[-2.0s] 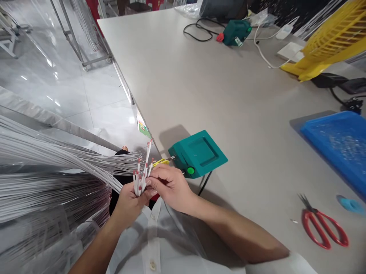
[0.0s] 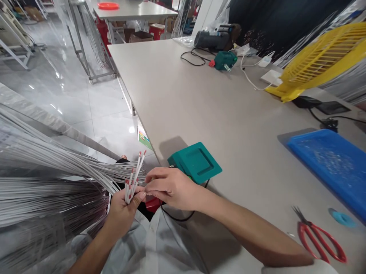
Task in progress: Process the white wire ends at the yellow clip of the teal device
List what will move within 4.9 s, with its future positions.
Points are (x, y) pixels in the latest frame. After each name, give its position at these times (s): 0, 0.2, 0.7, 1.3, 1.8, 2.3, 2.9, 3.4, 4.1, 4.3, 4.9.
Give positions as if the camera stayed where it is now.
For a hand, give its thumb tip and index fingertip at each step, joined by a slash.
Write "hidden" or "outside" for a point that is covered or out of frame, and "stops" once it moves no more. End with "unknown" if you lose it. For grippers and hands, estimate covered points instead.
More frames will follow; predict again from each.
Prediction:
bundle of white wires with red tips: (128, 192) (123, 192) (122, 188) (124, 191) (124, 190) (135, 194) (130, 193) (131, 185) (137, 180) (140, 179) (133, 182)
left hand: (145, 191)/(145, 198) (144, 194)/(144, 202) (143, 188)/(144, 193) (143, 192)/(144, 196) (143, 191)/(145, 193) (149, 192)/(151, 192) (147, 192)/(147, 191) (148, 184)/(143, 172) (151, 179)/(147, 168) (151, 180)/(148, 169) (147, 181)/(142, 170)
right hand: (151, 191)/(147, 195) (145, 195)/(146, 197) (143, 184)/(143, 191) (147, 191)/(148, 192) (151, 190)/(146, 187) (152, 189)/(156, 196) (154, 189)/(152, 187) (169, 172)/(162, 165) (166, 168)/(169, 172) (166, 169)/(167, 170) (160, 180)/(160, 160)

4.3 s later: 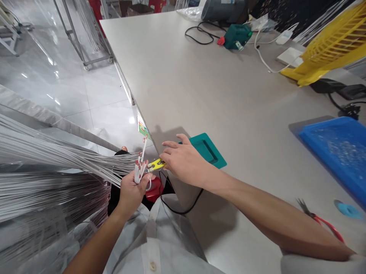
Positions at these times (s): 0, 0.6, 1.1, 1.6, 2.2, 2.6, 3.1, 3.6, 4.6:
bundle of white wires with red tips: (138, 173) (131, 176) (129, 185) (122, 177) (122, 183) (130, 182) (129, 184) (126, 183) (119, 184)
left hand: (150, 174)/(147, 162) (146, 175)/(141, 163) (150, 184)/(146, 184) (143, 178)/(141, 175) (139, 178)/(144, 176) (145, 179)/(146, 175) (147, 181)/(146, 180) (144, 182)/(146, 186) (141, 184)/(140, 189)
right hand: (165, 162)/(166, 163) (160, 173)/(159, 153) (149, 180)/(144, 179) (153, 196)/(150, 192) (151, 175)/(151, 184) (149, 181)/(147, 191) (151, 175)/(146, 182) (154, 177)/(146, 173) (141, 181)/(141, 187)

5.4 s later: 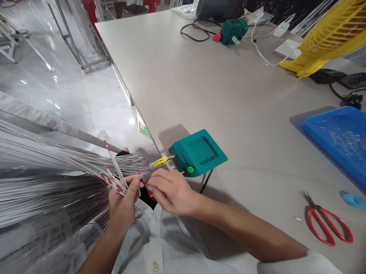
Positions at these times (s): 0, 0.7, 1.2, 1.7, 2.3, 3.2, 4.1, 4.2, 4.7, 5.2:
bundle of white wires with red tips: (118, 184) (122, 189) (123, 187) (124, 187) (127, 187) (135, 190) (135, 176) (137, 175) (141, 175) (130, 181)
left hand: (138, 179)/(138, 177) (144, 184)/(144, 183) (146, 186)/(146, 189) (146, 185)/(148, 190) (149, 187)/(148, 187) (150, 187)/(149, 186) (150, 173)/(145, 162) (151, 173)/(147, 162) (153, 173)/(150, 165) (145, 177)/(141, 173)
right hand: (153, 185)/(149, 186) (148, 179)/(146, 186) (148, 181)/(146, 187) (152, 182)/(149, 185) (149, 183)/(149, 183) (153, 187)/(156, 188) (168, 159)/(170, 165) (168, 160)/(170, 165) (164, 164)/(158, 148) (155, 177)/(155, 156)

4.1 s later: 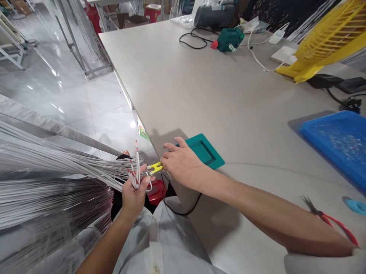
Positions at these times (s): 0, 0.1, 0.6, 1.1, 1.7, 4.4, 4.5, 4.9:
bundle of white wires with red tips: (134, 179) (136, 178) (140, 179) (129, 184) (121, 188) (121, 187) (123, 184) (124, 189)
left hand: (149, 177)/(144, 165) (150, 177)/(146, 166) (151, 176)/(149, 168) (144, 180)/(140, 176) (144, 189)/(143, 191) unknown
right hand: (167, 163)/(168, 168) (167, 164)/(169, 169) (163, 167)/(157, 152) (154, 180)/(154, 160) (144, 188)/(143, 191) (147, 195)/(146, 196) (146, 193)/(148, 195) (146, 184)/(145, 190)

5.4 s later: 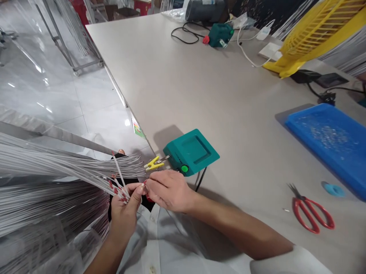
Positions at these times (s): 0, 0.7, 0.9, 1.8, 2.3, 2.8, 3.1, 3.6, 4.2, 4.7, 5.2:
bundle of white wires with red tips: (120, 191) (129, 193) (127, 194) (123, 193) (125, 197) (126, 196) (124, 184) (130, 177) (128, 179) (112, 188) (119, 193)
left hand: (142, 187)/(143, 188) (146, 191)/(146, 190) (144, 189)/(144, 188) (143, 189)/(134, 182) (141, 193)/(141, 187) (142, 190)/(138, 174) (141, 180)/(139, 167) (146, 176)/(141, 164) (143, 178)/(139, 166) (135, 185)/(133, 185) (142, 190)/(141, 193)
right hand: (149, 188)/(148, 187) (146, 187)/(147, 188) (148, 190)/(151, 190) (147, 186)/(147, 190) (147, 192)/(149, 196) (152, 186)/(154, 188) (163, 162)/(157, 158) (162, 159)/(164, 164) (160, 169)/(152, 152) (145, 187)/(138, 182) (142, 190)/(141, 193)

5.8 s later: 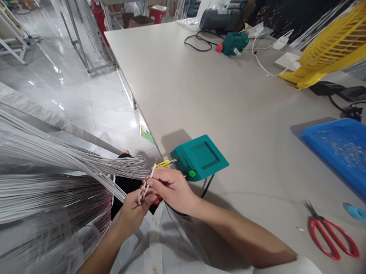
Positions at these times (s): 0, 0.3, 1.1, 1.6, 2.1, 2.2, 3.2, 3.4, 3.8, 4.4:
bundle of white wires with red tips: (141, 192) (114, 187) (127, 191) (123, 190) (121, 191) (121, 189) (122, 187) (122, 185) (129, 190) (131, 194)
left hand: (155, 195)/(157, 200) (129, 181)/(135, 173) (148, 187)/(146, 185) (144, 187)/(146, 187) (147, 194)/(146, 201) (145, 193)/(145, 198) (145, 186)/(146, 190) (144, 185)/(146, 189) (149, 188)/(148, 188) (146, 190)/(148, 191)
right hand: (150, 179)/(151, 189) (154, 177)/(159, 189) (149, 179)/(147, 182) (153, 179)/(150, 184) (148, 194)/(148, 197) (147, 193)/(148, 194) (155, 189)/(152, 191) (159, 186)/(152, 184) (152, 187)/(149, 189) (152, 191)/(152, 195)

